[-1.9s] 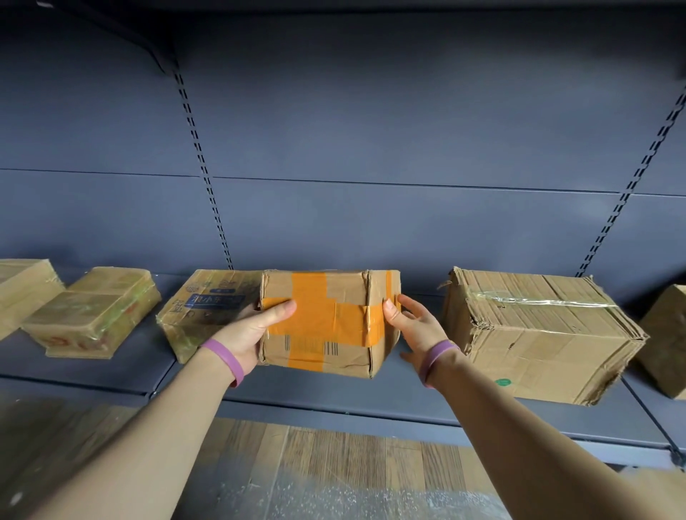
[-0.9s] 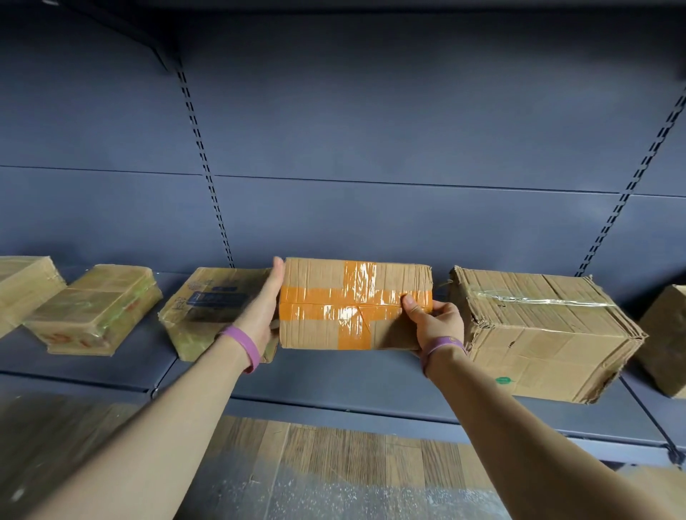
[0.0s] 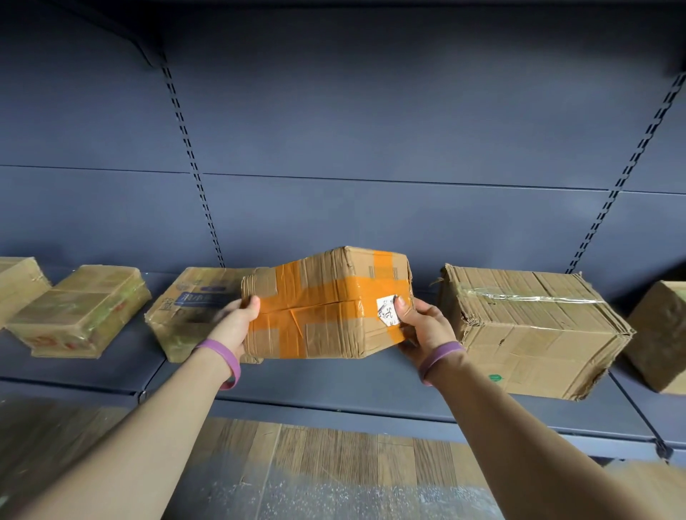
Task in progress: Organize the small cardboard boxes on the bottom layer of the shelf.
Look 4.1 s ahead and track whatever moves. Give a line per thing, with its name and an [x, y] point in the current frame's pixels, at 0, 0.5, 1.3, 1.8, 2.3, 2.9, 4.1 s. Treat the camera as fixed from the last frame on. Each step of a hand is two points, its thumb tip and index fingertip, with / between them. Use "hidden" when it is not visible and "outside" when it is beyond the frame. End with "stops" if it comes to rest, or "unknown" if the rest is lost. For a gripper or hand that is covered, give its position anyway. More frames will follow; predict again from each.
cardboard box with orange tape: [330, 305] [326, 312] [337, 308] [330, 311] [342, 310] [335, 310] [333, 327]
left hand: [256, 294]/[252, 293] [256, 298]/[251, 294] [292, 322]/[274, 308] [277, 294]/[277, 299] [300, 322]/[287, 307] [291, 289]/[261, 291] [274, 277]/[278, 297]
right hand: [390, 301]/[392, 302] [394, 307]/[396, 307] [388, 296]/[390, 305] [373, 327]/[387, 307] [388, 289]/[398, 303] [375, 301]/[389, 299] [366, 318]/[385, 310]

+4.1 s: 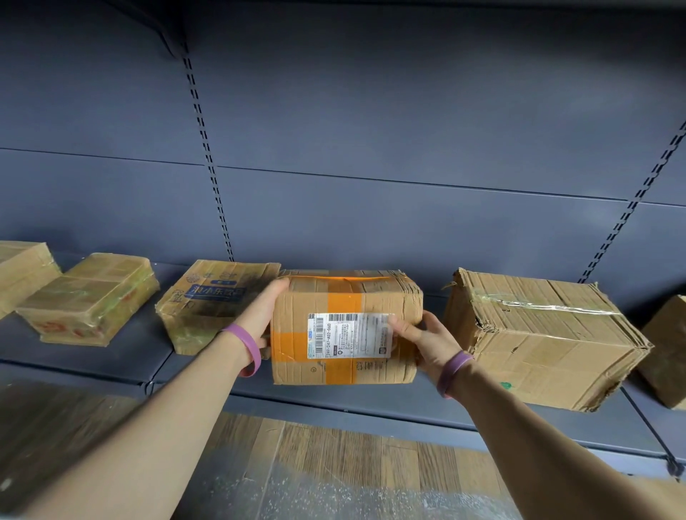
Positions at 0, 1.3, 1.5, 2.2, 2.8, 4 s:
worn cardboard box with green logo: [544, 337] [544, 337] [544, 337] [544, 337] [544, 337] [559, 370]
left hand: [288, 274]/[291, 294] [295, 360]/[290, 335] [305, 362]/[289, 362] [437, 345]/[428, 329] [488, 368]/[456, 345] [489, 363]/[479, 358]
right hand: [380, 319]/[397, 312] [400, 360]/[417, 354] [394, 377]/[419, 362] [435, 369]/[441, 364] [593, 395]/[637, 389] [627, 382]/[628, 378]

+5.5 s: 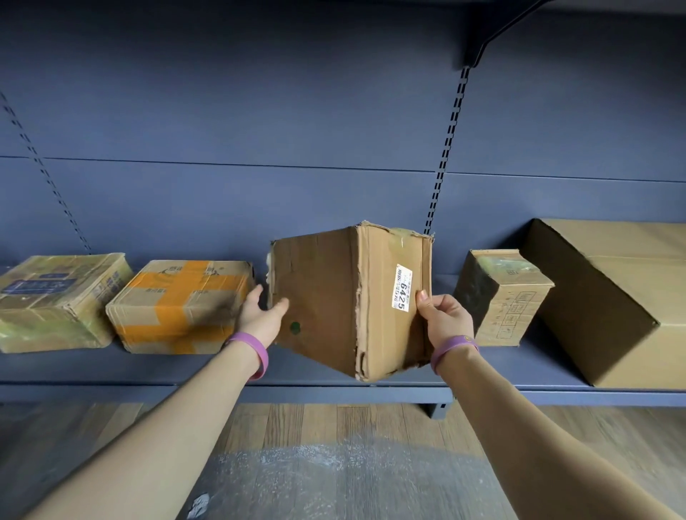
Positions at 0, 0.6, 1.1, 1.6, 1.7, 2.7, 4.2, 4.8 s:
worn cardboard box with green logo: [352, 300] [337, 294] [347, 307] [367, 298] [362, 298] [339, 308] [352, 307] [356, 302]
left hand: [284, 294]/[264, 283] [297, 280]/[306, 282] [260, 287]/[260, 284] [272, 268]/[270, 275] [289, 274]/[291, 277] [259, 307]/[257, 295] [288, 273]/[267, 282] [288, 292]/[288, 297]
right hand: [419, 291]/[424, 308] [379, 290]/[385, 298] [410, 301]/[425, 304] [423, 297]/[423, 313] [416, 294]/[417, 310] [417, 309]/[415, 308] [385, 318]/[403, 305] [408, 296]/[413, 296]

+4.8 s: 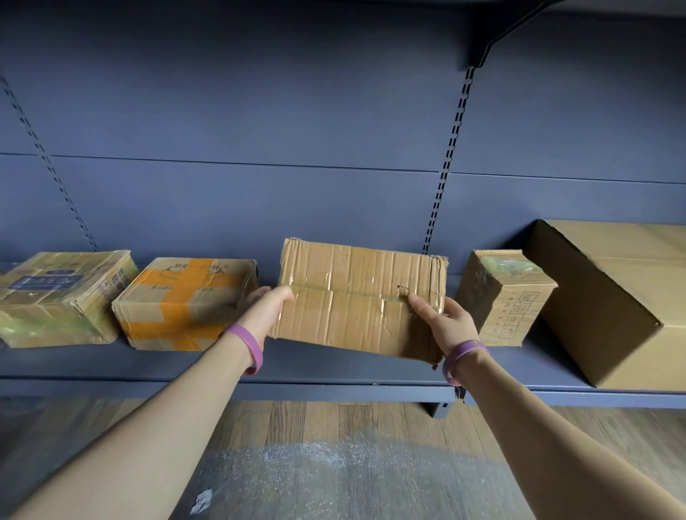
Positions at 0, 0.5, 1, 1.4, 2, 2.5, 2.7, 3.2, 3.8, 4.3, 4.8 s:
worn cardboard box with green logo: [360, 300] [358, 307] [360, 299] [363, 311] [351, 294] [354, 302] [353, 299] [347, 299] [344, 296] stops
left hand: [293, 290]/[292, 295] [289, 276]/[289, 294] [284, 319]/[285, 306] [297, 257]/[295, 285] [285, 297]/[281, 290] [279, 308]/[280, 285] [272, 252]/[289, 276] [278, 327]/[268, 299] [291, 338]/[286, 318] [293, 350]/[288, 350] [343, 336]/[345, 339]
right hand: [412, 294]/[417, 295] [389, 331]/[413, 317] [416, 295]/[420, 300] [406, 332]/[427, 314] [424, 277]/[404, 295] [420, 307]/[419, 307] [416, 314]/[418, 306] [392, 335]/[406, 318] [382, 342]/[393, 329] [386, 350]/[416, 339] [399, 345]/[430, 330]

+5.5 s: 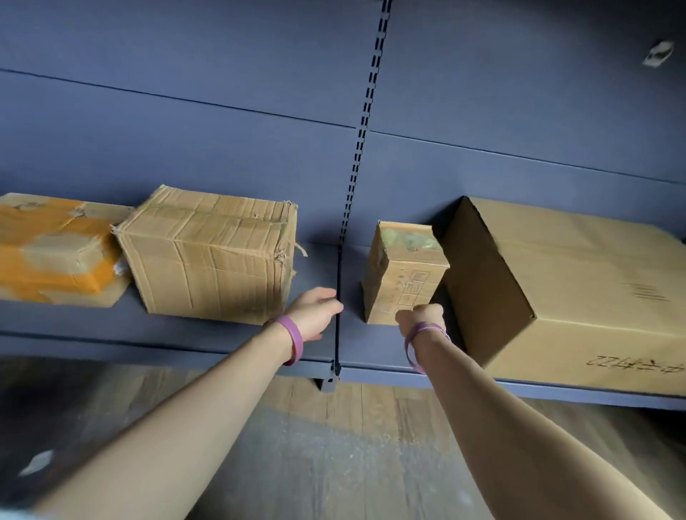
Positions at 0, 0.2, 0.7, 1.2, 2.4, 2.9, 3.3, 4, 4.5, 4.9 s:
small cardboard box with clear tape: [404, 271] [404, 271] [403, 271] [393, 286] [384, 284] [386, 295] [405, 287] [392, 301] [388, 299] [379, 299]
left hand: [339, 302]/[337, 289] [360, 314]/[348, 294] [390, 300]/[383, 280] [370, 283]/[368, 278] [362, 280]/[364, 280] [351, 283]/[361, 283] [396, 269]/[388, 280] [351, 280]/[362, 278] [367, 284]/[361, 285] [354, 285]/[354, 284]
right hand: [399, 315]/[413, 311] [424, 303]/[436, 302] [422, 316]/[423, 283] [429, 305]/[417, 296] [420, 281]/[421, 288] [428, 282]/[428, 290] [429, 274]/[437, 285] [433, 286]/[436, 294] [424, 280]/[430, 289] [434, 266]/[420, 283]

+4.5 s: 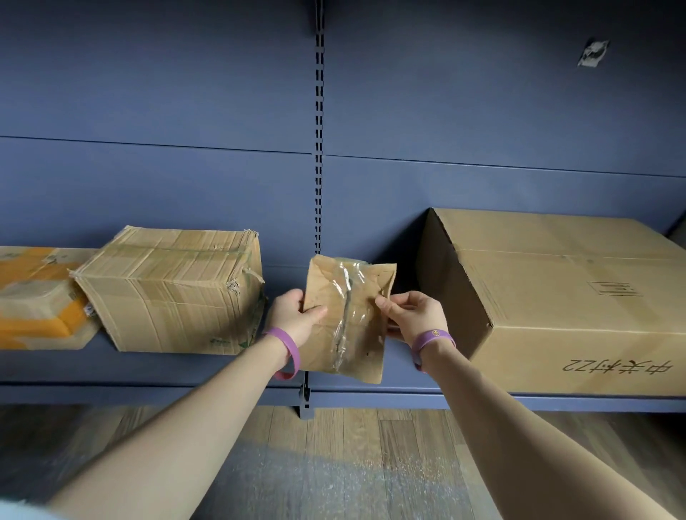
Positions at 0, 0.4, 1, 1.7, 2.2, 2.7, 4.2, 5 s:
small cardboard box with clear tape: [347, 318] [339, 320] [357, 304] [357, 308] [338, 302] [349, 299] [356, 289] [354, 295]
left hand: [323, 305]/[319, 307] [311, 308]/[311, 307] [345, 276]/[329, 298] [357, 311]/[329, 300] [328, 294]/[316, 294] [322, 317]/[314, 297] [330, 310]/[321, 312] [319, 333]/[320, 325]
right hand: [377, 297]/[385, 306] [385, 282]/[376, 300] [386, 295]/[383, 297] [384, 293]/[385, 293] [358, 329]/[370, 306] [379, 286]/[381, 291] [375, 329]/[385, 311] [372, 335]/[380, 316]

